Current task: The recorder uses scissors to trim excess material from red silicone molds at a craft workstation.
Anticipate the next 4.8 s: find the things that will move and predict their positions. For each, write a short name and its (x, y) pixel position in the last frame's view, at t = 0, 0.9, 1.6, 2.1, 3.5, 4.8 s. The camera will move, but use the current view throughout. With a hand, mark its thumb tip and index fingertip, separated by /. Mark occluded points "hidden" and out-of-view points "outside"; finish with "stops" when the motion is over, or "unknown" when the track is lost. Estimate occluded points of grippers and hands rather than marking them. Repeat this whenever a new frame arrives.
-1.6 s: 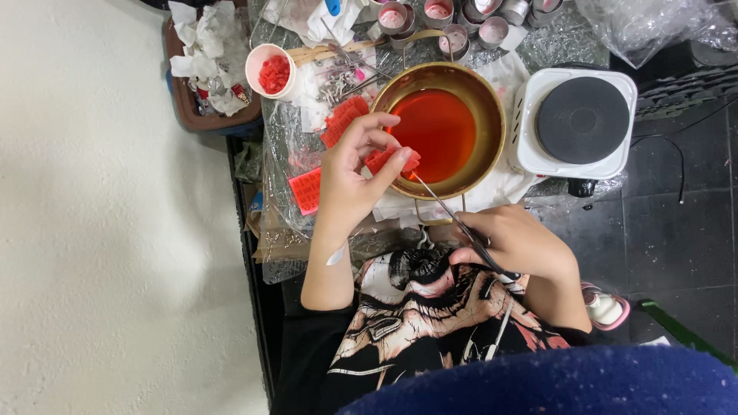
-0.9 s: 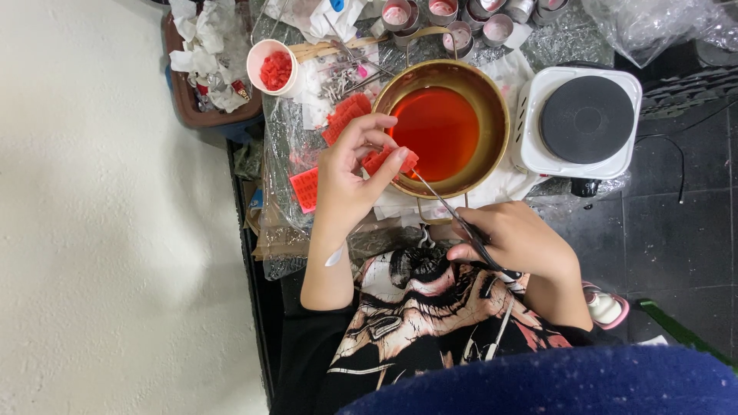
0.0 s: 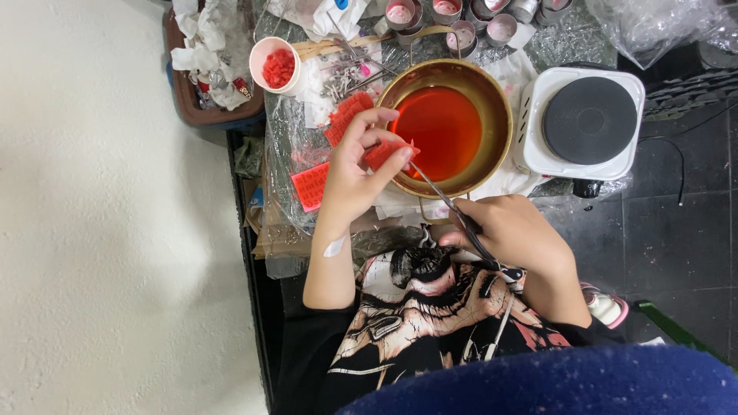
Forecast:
black-handled scissors: (458, 216) (481, 133) (462, 139) (475, 131) (489, 133) (455, 210)
ragged red molded piece: (391, 156) (404, 159) (403, 160) (421, 151) (428, 150) (414, 143)
left hand: (407, 153)/(396, 117) (408, 148)/(402, 131) (425, 161)/(419, 147) (409, 153)/(412, 155) (421, 158)/(423, 141) (417, 149)/(417, 136)
right hand: (443, 240)/(458, 220) (440, 157)/(438, 156) (420, 171)/(423, 151) (433, 155)/(435, 154) (449, 150)/(452, 155) (438, 238)/(454, 229)

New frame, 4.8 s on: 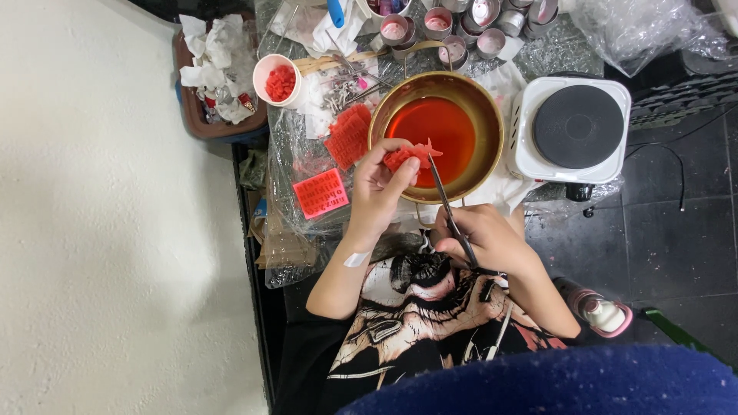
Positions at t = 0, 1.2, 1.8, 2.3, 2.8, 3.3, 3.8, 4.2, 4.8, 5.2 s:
black-handled scissors: (451, 220) (454, 225) (456, 227) (459, 228) (463, 230) (463, 230) (465, 233) (471, 236) (474, 232) (470, 229)
ragged red molded piece: (411, 157) (406, 170) (409, 167) (409, 166) (411, 166) (417, 161) (428, 166) (436, 177) stops
left hand: (414, 162)/(413, 150) (414, 172)/(417, 162) (412, 173)/(411, 149) (414, 173)/(421, 153) (419, 182)/(424, 140) (418, 179)/(419, 146) (424, 176)/(428, 148) (430, 181)/(432, 166) (427, 202)/(431, 146) (414, 197)/(415, 172)
right hand: (435, 247)/(451, 239) (441, 260)/(456, 243) (446, 261)/(459, 244) (452, 264)/(462, 246) (457, 265)/(466, 250) (457, 267)/(465, 251) (463, 271)/(478, 257) (478, 273)/(489, 260) (478, 264)/(486, 253) (476, 266)/(484, 253)

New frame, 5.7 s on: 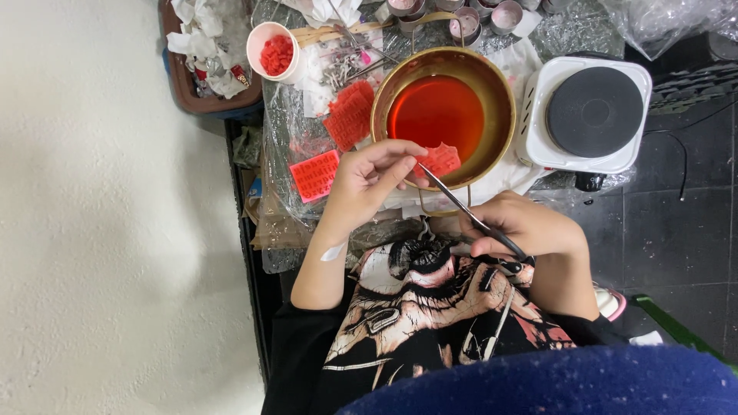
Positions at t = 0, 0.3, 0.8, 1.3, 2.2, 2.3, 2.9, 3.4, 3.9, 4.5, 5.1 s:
black-handled scissors: (472, 217) (465, 214) (470, 215) (444, 191) (410, 101) (415, 98) (479, 95) (481, 105) (490, 104) (450, 187) (449, 193)
ragged red molded piece: (437, 161) (434, 158) (425, 162) (380, 154) (374, 133) (376, 131) (430, 131) (433, 149) (428, 148) (408, 110) (412, 114)
left hand: (410, 165)/(420, 154) (410, 176)/(419, 148) (398, 174)/(413, 151) (357, 166)/(370, 146) (356, 144)/(360, 124) (351, 137)/(356, 118) (317, 64)/(312, 46) (414, 154)/(421, 140) (407, 154)/(413, 141) (398, 129)/(392, 106) (408, 135)/(404, 123)
right hand: (472, 253)/(485, 240) (462, 250)/(477, 234) (467, 250)/(480, 233) (436, 223)/(461, 207) (387, 137)/(395, 134) (391, 134)/(397, 131) (447, 135)/(447, 135) (450, 142)/(454, 144) (459, 133)/(459, 140) (435, 215)/(439, 207) (434, 225)/(449, 221)

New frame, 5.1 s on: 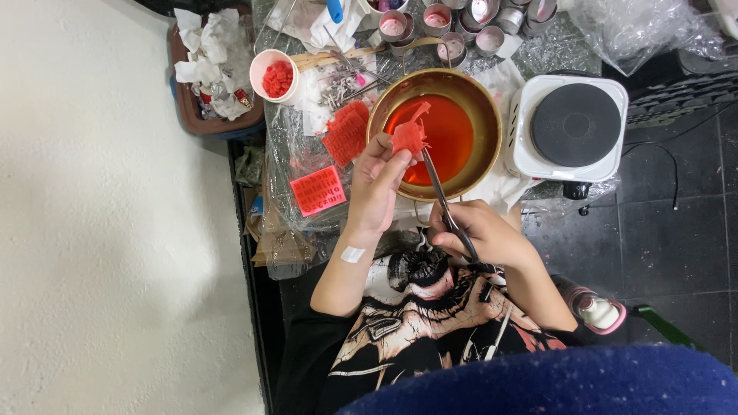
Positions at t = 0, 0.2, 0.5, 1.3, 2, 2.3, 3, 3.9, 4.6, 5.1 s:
black-handled scissors: (446, 210) (446, 210) (447, 212) (450, 211) (460, 223) (462, 227) (465, 230) (477, 238) (472, 237) (472, 232)
ragged red molded piece: (408, 136) (411, 139) (412, 142) (418, 146) (425, 160) (428, 165) (430, 179) (414, 199) (415, 193) (409, 200)
left hand: (405, 156)/(401, 144) (408, 158)/(402, 148) (410, 161)/(400, 156) (414, 167)/(406, 159) (411, 161)/(415, 149) (415, 160)/(421, 154) (430, 173)/(440, 174) (400, 211)/(403, 195) (397, 200)/(404, 190) (398, 209)/(405, 197)
right hand: (432, 241)/(447, 237) (432, 241)/(448, 235) (435, 245)/(449, 236) (444, 247)/(451, 236) (453, 257)/(461, 242) (460, 262)/(466, 248) (467, 266)/(471, 251) (492, 278)/(503, 258) (486, 273)/(490, 257) (484, 271)/(494, 252)

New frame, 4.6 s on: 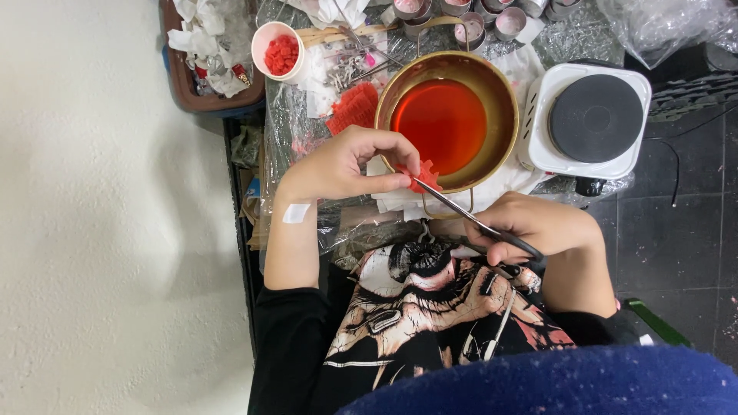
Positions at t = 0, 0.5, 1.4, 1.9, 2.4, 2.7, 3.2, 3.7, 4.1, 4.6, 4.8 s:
black-handled scissors: (479, 225) (478, 220) (481, 120) (500, 115) (517, 113) (492, 123) (456, 194) (445, 187) (448, 187) (452, 189) (459, 194)
ragged red molded piece: (423, 178) (417, 184) (431, 146) (447, 140) (464, 134) (448, 148) (413, 94) (419, 98) (426, 103) (429, 109) (433, 118)
left hand: (403, 184)/(412, 174) (405, 194)/(412, 181) (379, 162)/(383, 128) (277, 41)/(271, 34) (434, 131)/(444, 102) (448, 153)/(460, 130) (398, 112)/(396, 108) (411, 123)/(409, 114) (420, 130)/(418, 119) (416, 134)/(419, 116) (412, 138)/(420, 122)
right hand: (493, 263)/(496, 246) (491, 260)/(500, 241) (448, 146)/(450, 147) (463, 141)/(465, 142) (482, 132)/(482, 137) (463, 150)/(465, 152) (438, 221)/(450, 206) (424, 212)/(444, 197) (426, 211)/(444, 199) (433, 220)/(448, 208) (449, 229)/(460, 216)

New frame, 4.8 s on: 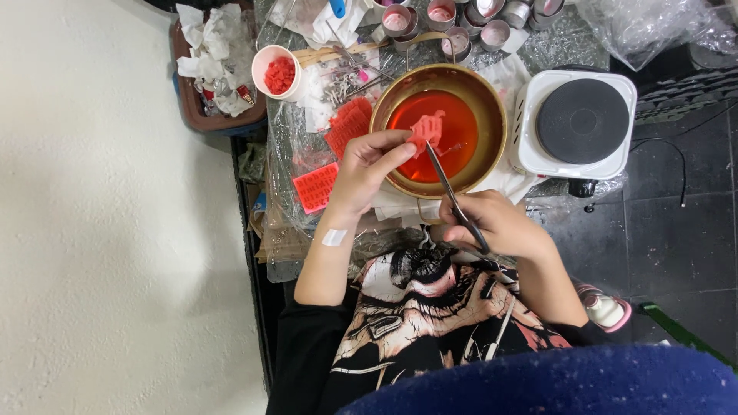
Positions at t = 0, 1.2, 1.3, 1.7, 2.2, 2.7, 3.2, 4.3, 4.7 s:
black-handled scissors: (454, 203) (472, 218) (473, 216) (470, 216) (469, 220) (466, 216) (462, 213) (449, 213) (450, 218)
ragged red molded piece: (426, 131) (423, 152) (423, 152) (420, 152) (420, 167) (429, 149) (431, 150) (406, 165) (389, 179)
left hand: (407, 151)/(414, 136) (409, 155)/(417, 152) (409, 150)/(417, 145) (408, 150)/(420, 146) (417, 158)/(429, 155) (420, 170)/(407, 125) (419, 162)/(416, 152) (402, 164)/(402, 154) (386, 172)/(383, 145)
right hand: (446, 237)/(457, 225) (461, 246)/(472, 232) (462, 246)/(472, 231) (466, 245)/(477, 236) (470, 249)/(478, 242) (463, 247)/(471, 236) (457, 244)/(460, 231) (456, 246)/(460, 242) (458, 250)/(467, 242)

